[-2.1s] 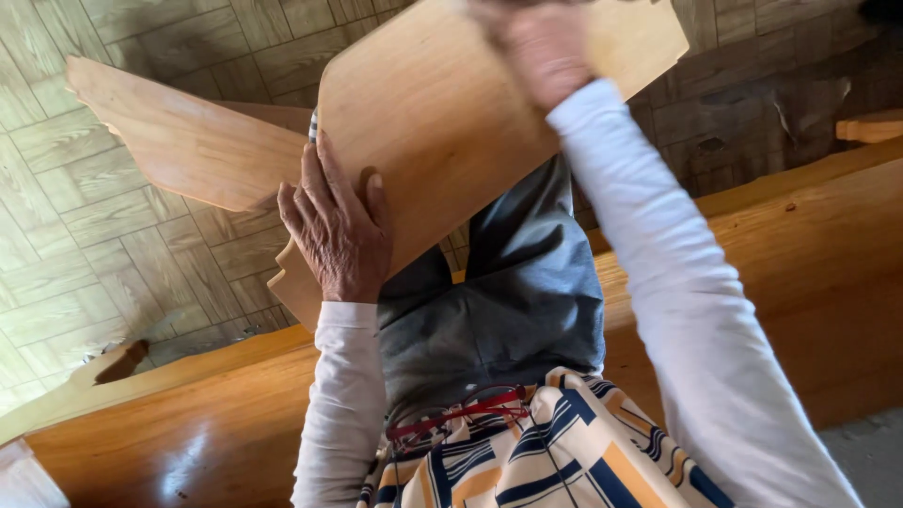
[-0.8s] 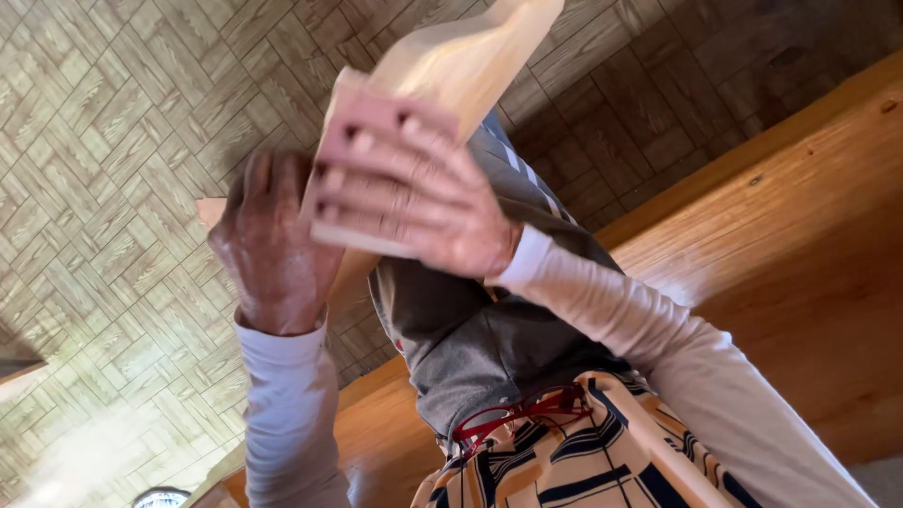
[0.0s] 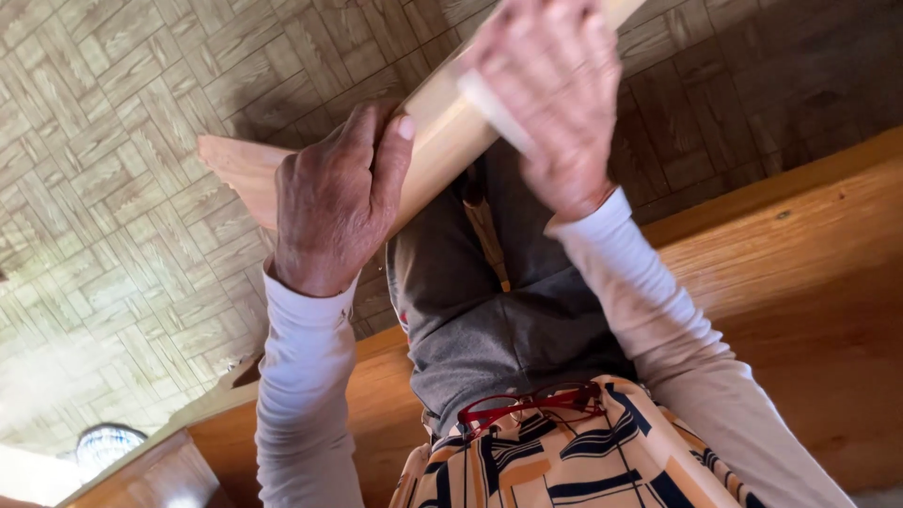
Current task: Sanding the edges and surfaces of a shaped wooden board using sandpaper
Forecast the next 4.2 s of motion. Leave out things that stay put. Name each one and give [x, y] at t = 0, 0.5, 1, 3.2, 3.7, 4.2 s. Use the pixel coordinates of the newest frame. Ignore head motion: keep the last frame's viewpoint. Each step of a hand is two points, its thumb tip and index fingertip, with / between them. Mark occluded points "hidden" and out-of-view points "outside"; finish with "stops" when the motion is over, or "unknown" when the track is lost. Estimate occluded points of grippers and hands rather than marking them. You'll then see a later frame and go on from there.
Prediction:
pale shaped wooden board: [444, 127] [396, 149] [429, 116] [339, 134] [324, 151] [324, 159]
folded reddish sandpaper: [519, 78] [503, 77] [601, 6] outside outside [466, 29]
left hand: [403, 126]/[396, 128] [321, 141]/[365, 111] [384, 151]/[356, 116] [260, 179]/[221, 169] [263, 181]/[219, 176] [295, 181]/[237, 184]
right hand: [484, 120]/[507, 45] [497, 156]/[481, 46] [594, 10]/outside outside outside [481, 97]/outside

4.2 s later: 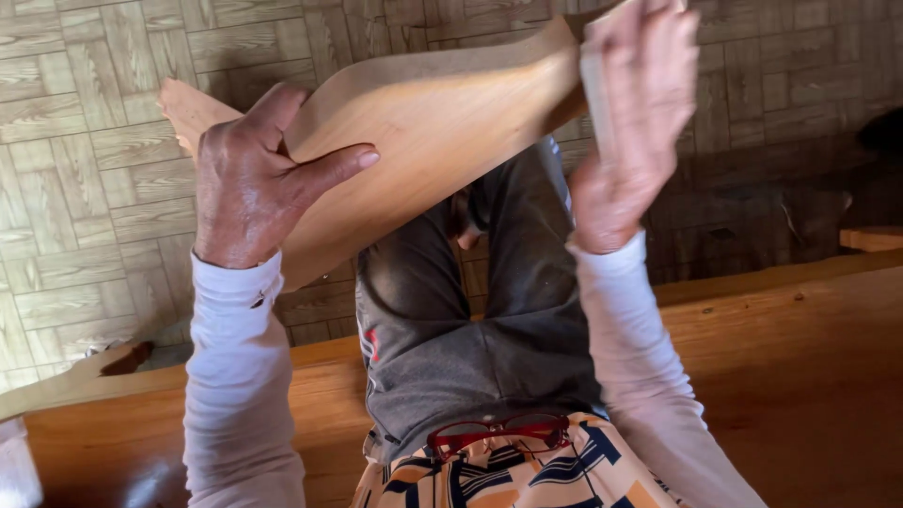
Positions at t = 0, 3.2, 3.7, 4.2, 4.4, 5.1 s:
pale shaped wooden board: [409, 141] [518, 173] [516, 169] [521, 170] [521, 180] [520, 179]
folded reddish sandpaper: [614, 78] [678, 111] [698, 107] [720, 101] [688, 104] [664, 152]
left hand: [374, 152]/[309, 134] [536, 197]/[514, 156] [535, 191]/[511, 150] [539, 194]/[517, 154] stops
right hand: [608, 134]/[615, 48] [735, 144]/[709, 103] [685, 126]/[690, 95] [707, 126]/[682, 89] [685, 126]/[651, 91] [655, 184]/[631, 132]

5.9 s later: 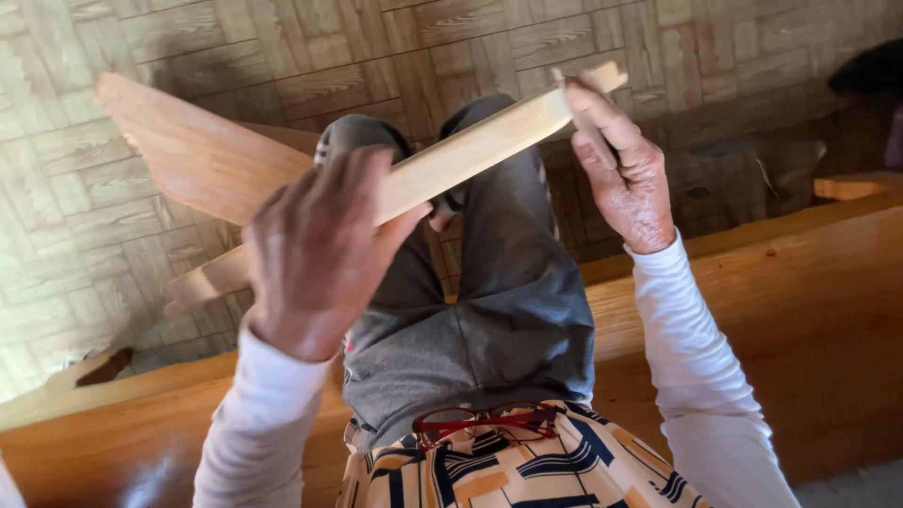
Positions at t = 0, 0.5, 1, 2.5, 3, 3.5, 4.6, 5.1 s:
pale shaped wooden board: [409, 183] [381, 186] [364, 204] [347, 227] [374, 206] [441, 161] [577, 201] [535, 199]
folded reddish sandpaper: [586, 113] [551, 109] [500, 139] [374, 199] [395, 168] [484, 259] hidden hidden
left hand: [427, 204]/[379, 172] [326, 248]/[276, 219] [331, 253]/[279, 227] [290, 289]/[261, 252] [320, 283]/[278, 258] [376, 316]/[334, 290] [570, 384]/[573, 311] unknown
right hand: [574, 135]/[573, 90] [547, 141]/[542, 87] [494, 155]/[477, 127] [382, 209]/[291, 223] [409, 185]/[336, 173] [518, 289]/[504, 213] [645, 214]/[670, 171] [602, 222]/[621, 148]

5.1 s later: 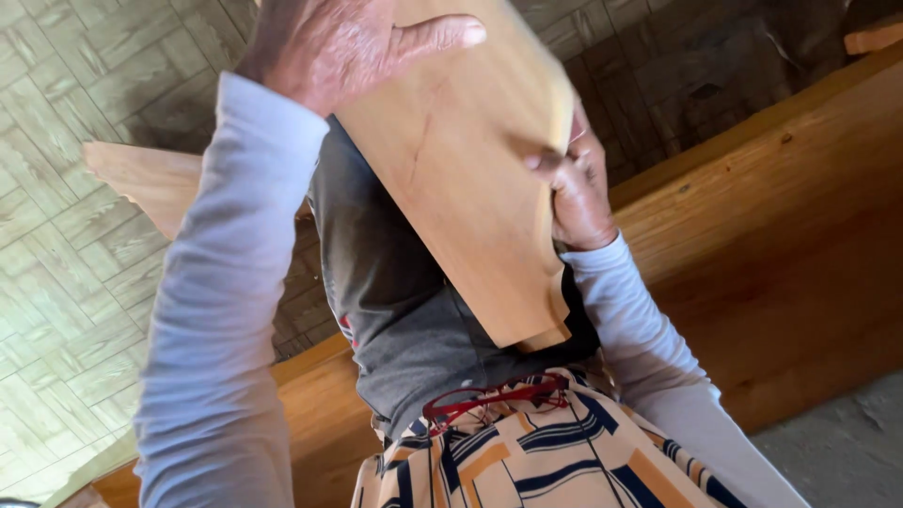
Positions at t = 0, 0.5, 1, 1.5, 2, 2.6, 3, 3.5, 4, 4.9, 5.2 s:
pale shaped wooden board: [459, 155] [428, 109] [365, 108] [402, 131] [404, 205] [399, 209] [406, 171] [404, 94] [387, 100] [392, 104] [397, 105]
folded reddish sandpaper: hidden hidden [500, 25] [653, 81] [549, 229] [569, 170] [704, 54] [628, 10] outside outside [584, 10]
right hand: [532, 161]/[538, 72] [489, 186]/[498, 62] [557, 45]/[541, 21] [685, 73]/[690, 58] [537, 254]/[507, 237] [565, 193]/[526, 180] [690, 69]/[691, 25] [627, 22]/outside [547, 25]/outside [577, 26]/outside [573, 40]/outside

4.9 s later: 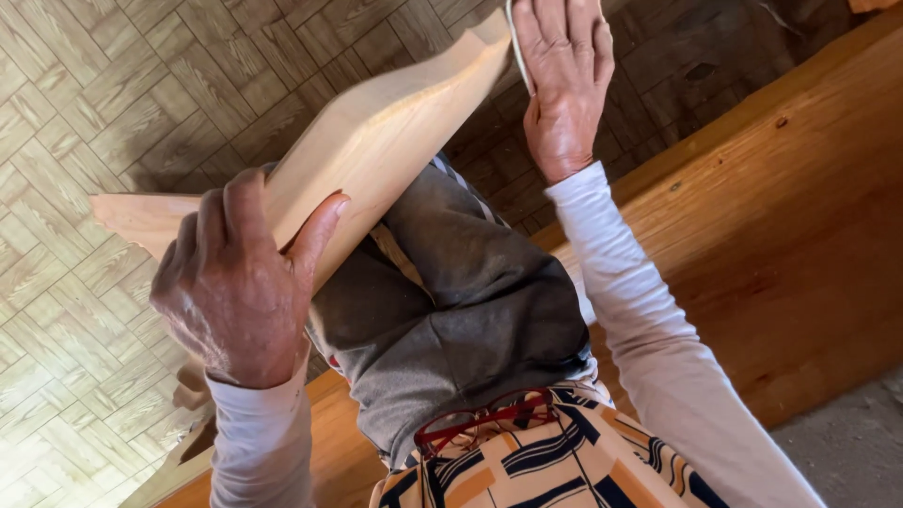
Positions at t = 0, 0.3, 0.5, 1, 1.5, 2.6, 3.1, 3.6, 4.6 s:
pale shaped wooden board: [339, 176] [344, 176] [338, 183] [344, 195] [374, 232] [350, 175] [350, 169] [356, 176] [357, 180]
folded reddish sandpaper: [543, 31] [533, 46] [531, 56] [559, 37] [561, 56] [523, 49] [490, 64] [474, 70] [480, 85]
left hand: [349, 196]/[257, 185] [350, 198]/[260, 187] [349, 198]/[259, 190] [363, 223]/[275, 212] [398, 270]/[323, 251] [325, 224]/[251, 215] [330, 217]/[256, 205] [332, 223]/[257, 206] [334, 230]/[266, 216]
right hand: [529, 62]/[516, 10] [527, 75]/[510, 22] [520, 80]/[505, 28] [555, 72]/[533, 19] [558, 74]/[516, 43] [514, 75]/[491, 29] [471, 93]/[466, 50] [455, 88]/[461, 39] [466, 98]/[463, 55]

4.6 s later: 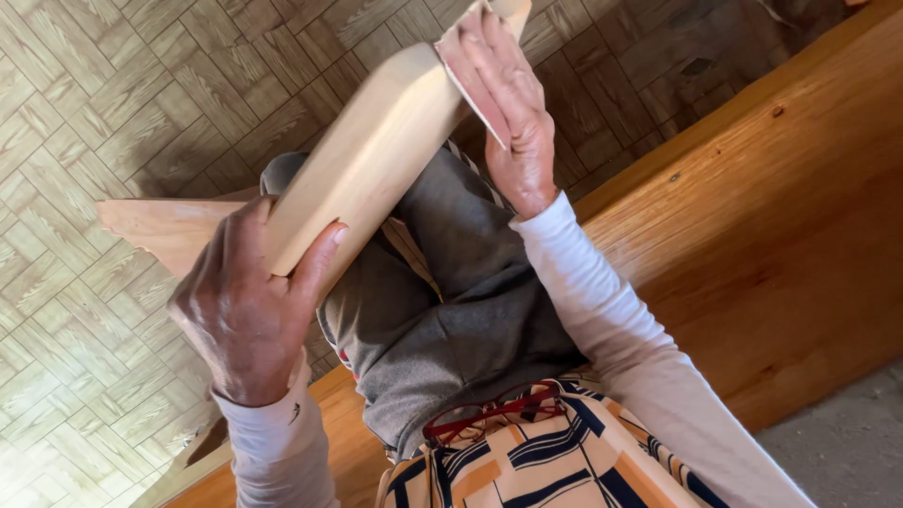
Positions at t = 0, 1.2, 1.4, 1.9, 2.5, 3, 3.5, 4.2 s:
pale shaped wooden board: [360, 169] [384, 223] [387, 218] [383, 217] [384, 196] [372, 185] [361, 156] [340, 163]
folded reddish sandpaper: [477, 73] [479, 128] [494, 96] [474, 119] [581, 11] [582, 20] [483, 43] [488, 21]
left hand: [338, 219]/[272, 206] [384, 273]/[324, 259] [386, 272]/[325, 259] [382, 265]/[318, 254] [369, 259]/[304, 246] [350, 246]/[282, 235] [308, 195]/[237, 179] [298, 169]/[230, 153]
right hand: [464, 87]/[459, 44] [490, 148]/[464, 107] [503, 110]/[481, 71] [491, 125]/[452, 85] [567, 27]/[554, 1] [548, 16]/[539, 11] [482, 68]/[497, 24] [492, 44]/outside

